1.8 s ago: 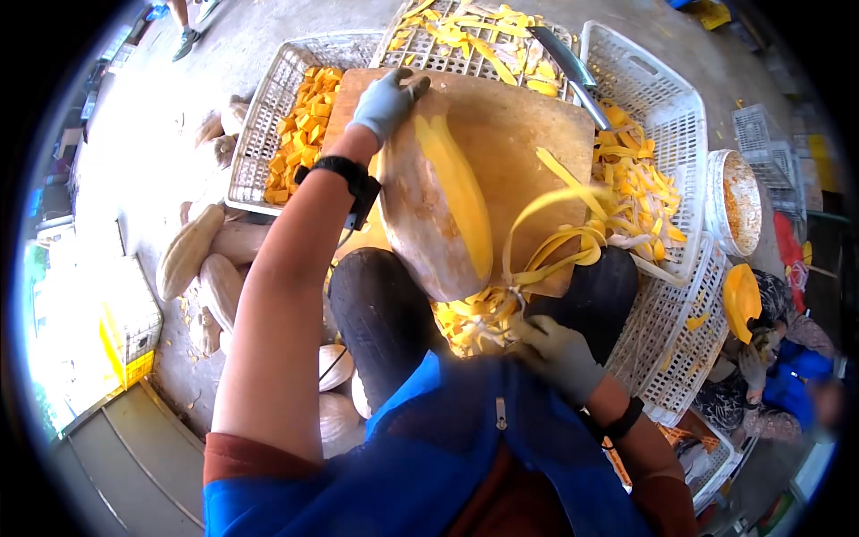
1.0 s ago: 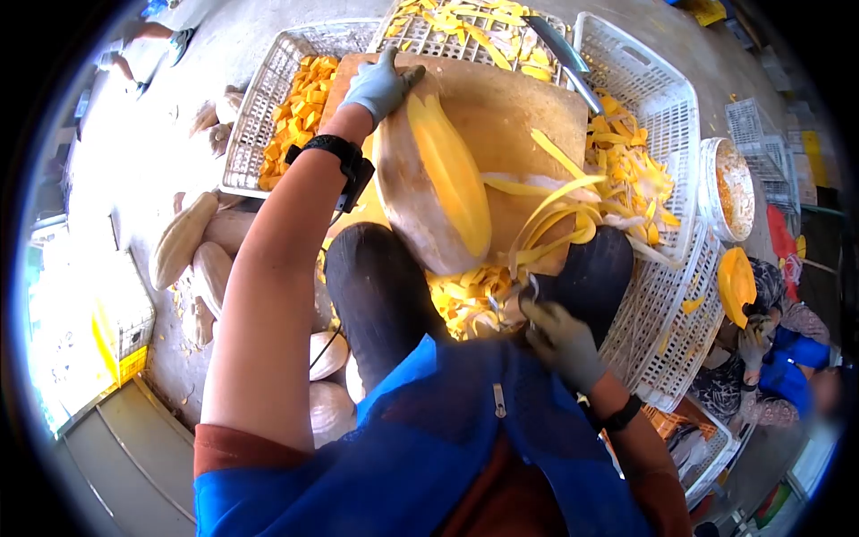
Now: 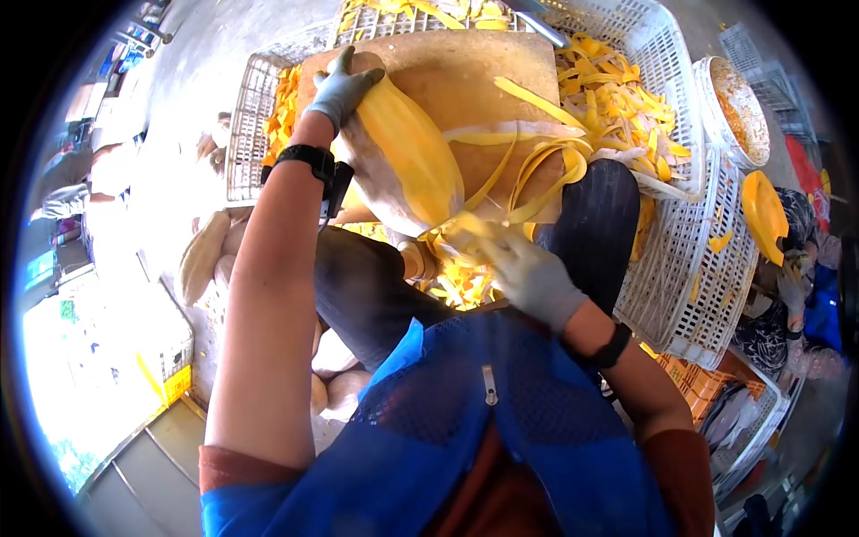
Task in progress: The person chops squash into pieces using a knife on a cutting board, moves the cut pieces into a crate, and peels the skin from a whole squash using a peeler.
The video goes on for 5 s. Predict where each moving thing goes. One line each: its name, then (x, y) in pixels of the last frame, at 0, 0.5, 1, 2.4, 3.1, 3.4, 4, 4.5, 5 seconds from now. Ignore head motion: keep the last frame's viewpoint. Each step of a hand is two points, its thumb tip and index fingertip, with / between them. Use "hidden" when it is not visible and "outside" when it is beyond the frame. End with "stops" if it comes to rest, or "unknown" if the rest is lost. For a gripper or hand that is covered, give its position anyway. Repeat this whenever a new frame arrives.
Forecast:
large yellow squash: (400, 150) (388, 154) (374, 161) (368, 167) (367, 167) (366, 169) stops
metal peeler: (470, 236) (482, 242) (459, 211) (386, 91) (406, 97) (416, 144) (378, 95) (421, 203) (445, 251)
left hand: (383, 71)/(350, 47) (364, 77)/(336, 53) (347, 83)/(325, 67) (334, 73)/(329, 66) (340, 72)/(331, 67) (337, 73)/(331, 68) (343, 72)/(328, 66) (344, 71)/(327, 69) (330, 78)/(322, 78)
right hand: (498, 266)/(486, 243) (498, 267)/(486, 237) (478, 254)/(463, 221) (403, 106)/(398, 94) (421, 116)/(417, 104) (424, 157)/(418, 144) (390, 105)/(383, 107) (444, 236)/(428, 203) (461, 275)/(448, 248)

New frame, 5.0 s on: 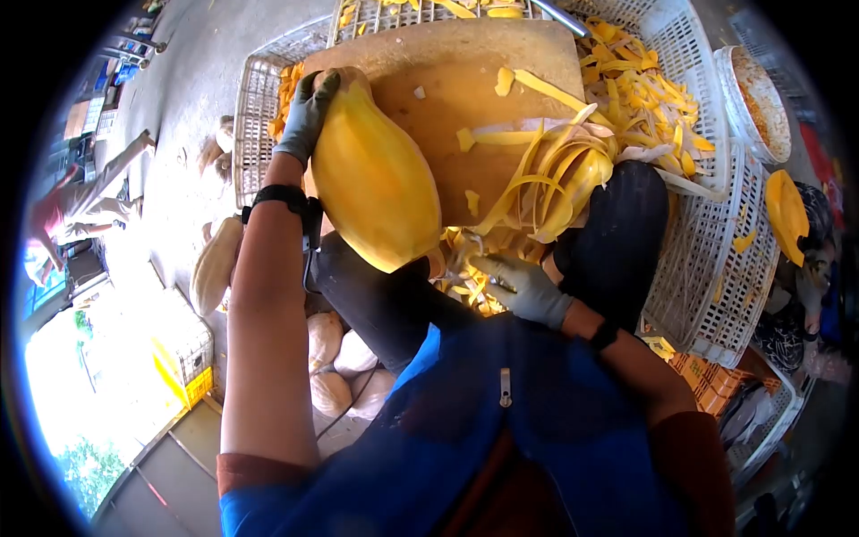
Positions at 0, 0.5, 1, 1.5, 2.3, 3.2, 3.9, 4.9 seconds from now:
large yellow squash: (374, 175) (388, 161) (379, 160) (387, 157) (388, 157) (383, 160) (379, 167) (383, 169)
metal peeler: (470, 262) (448, 137) (401, 72) (460, 152) (462, 173) (426, 221) (363, 80) (465, 242)
left hand: (334, 80)/(326, 78) (336, 66)/(336, 68) (348, 48)/(349, 56) (348, 52)/(349, 57) (348, 58)/(340, 54) (374, 78)/(322, 59) (335, 73)/(315, 67) (340, 71)/(317, 66)
right hand: (487, 286)/(473, 258) (450, 173)/(442, 148) (418, 85)/(414, 63) (495, 189)/(484, 151) (504, 202)/(491, 164) (467, 248)/(438, 217) (375, 88)/(373, 85) (491, 275)/(475, 242)

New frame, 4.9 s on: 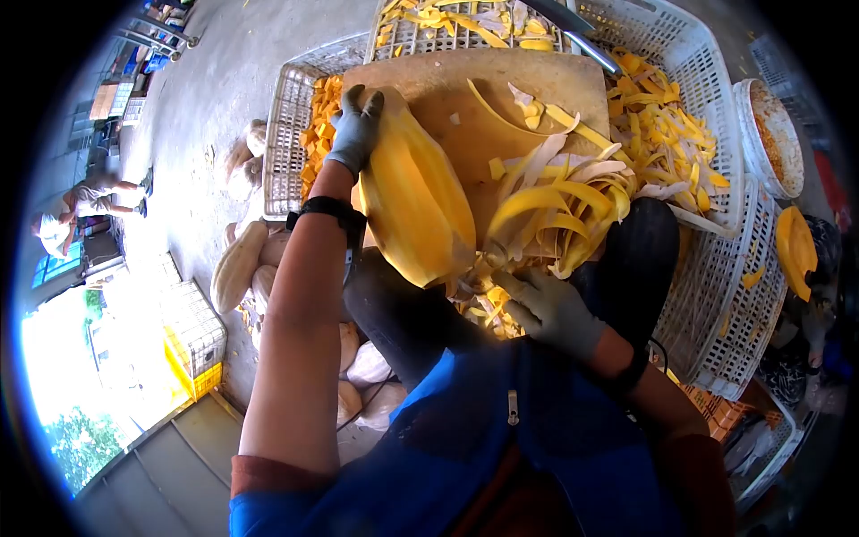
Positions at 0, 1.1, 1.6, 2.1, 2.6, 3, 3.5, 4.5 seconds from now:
large yellow squash: (415, 193) (401, 195) (398, 200) (401, 200) (405, 196) (399, 201) (416, 185) (418, 192)
metal peeler: (490, 271) (625, 136) (413, 143) (404, 129) (452, 255) (481, 203) (434, 155) (383, 112)
left hand: (379, 94)/(355, 86) (361, 103)/(353, 98) (358, 100)/(355, 99) (365, 96)/(354, 99) (366, 96)/(352, 99) (363, 107)/(349, 110) (365, 91)/(349, 96) (362, 86)/(355, 93)
right hand: (511, 303)/(499, 272) (640, 162)/(634, 138) (428, 164)/(422, 149) (423, 143)/(415, 128) (481, 300)/(458, 272) (497, 229)/(490, 208) (456, 174)/(450, 152) (405, 118)/(401, 107)

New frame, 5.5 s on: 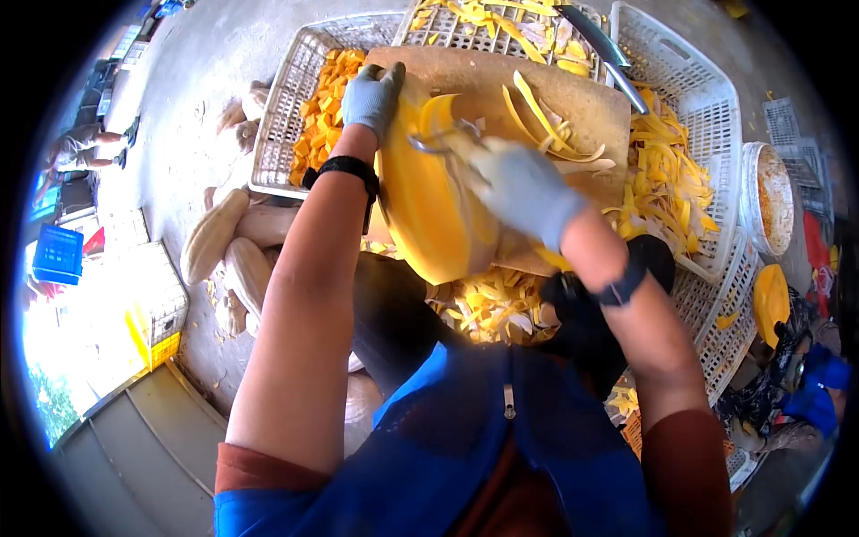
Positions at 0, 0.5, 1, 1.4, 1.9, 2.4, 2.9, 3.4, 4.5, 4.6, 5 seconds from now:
large yellow squash: (432, 185) (430, 182) (447, 196) (434, 191) (425, 193) (413, 201) stops
metal peeler: (444, 142) (499, 185) (499, 255) (478, 275) (501, 281) (491, 188) (439, 159) (437, 118) (503, 288) (487, 236) (509, 297)
left hand: (400, 67)/(387, 73) (420, 84)/(374, 68) (452, 93)/(411, 67) (437, 90)/(401, 68) (425, 89)/(395, 73) (401, 94)/(383, 83) (393, 95)/(378, 83) (396, 90)/(378, 86) (404, 89)/(366, 80) (409, 94)/(365, 84) (402, 95)/(371, 89)
right hand: (474, 173)/(455, 142) (522, 230)/(515, 193) (517, 291)/(514, 257) (506, 299)/(491, 274) (519, 316)/(505, 295) (511, 220)/(507, 188) (461, 194)/(455, 165) (458, 143)/(450, 123) (519, 321)/(511, 290) (505, 276)/(499, 241) (525, 317)/(515, 293)

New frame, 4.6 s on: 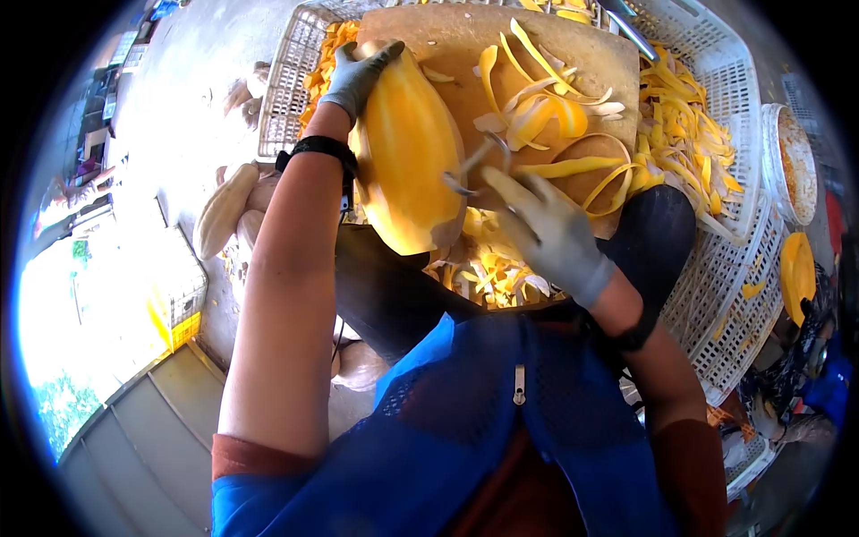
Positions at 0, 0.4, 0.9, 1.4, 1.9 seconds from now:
large yellow squash: (407, 150) (407, 152) (403, 154) (387, 159) (405, 132)
metal peeler: (478, 172) (515, 248) (438, 110) (488, 112) (461, 116)
left hand: (398, 47)/(357, 45) (391, 49)/(363, 49) (383, 48)/(359, 52) (353, 63)/(340, 69) (352, 72)/(388, 74)
right hand: (501, 215)/(491, 176) (534, 270)/(522, 244) (459, 132)/(451, 115) (501, 141)/(495, 130) (468, 144)/(467, 122)

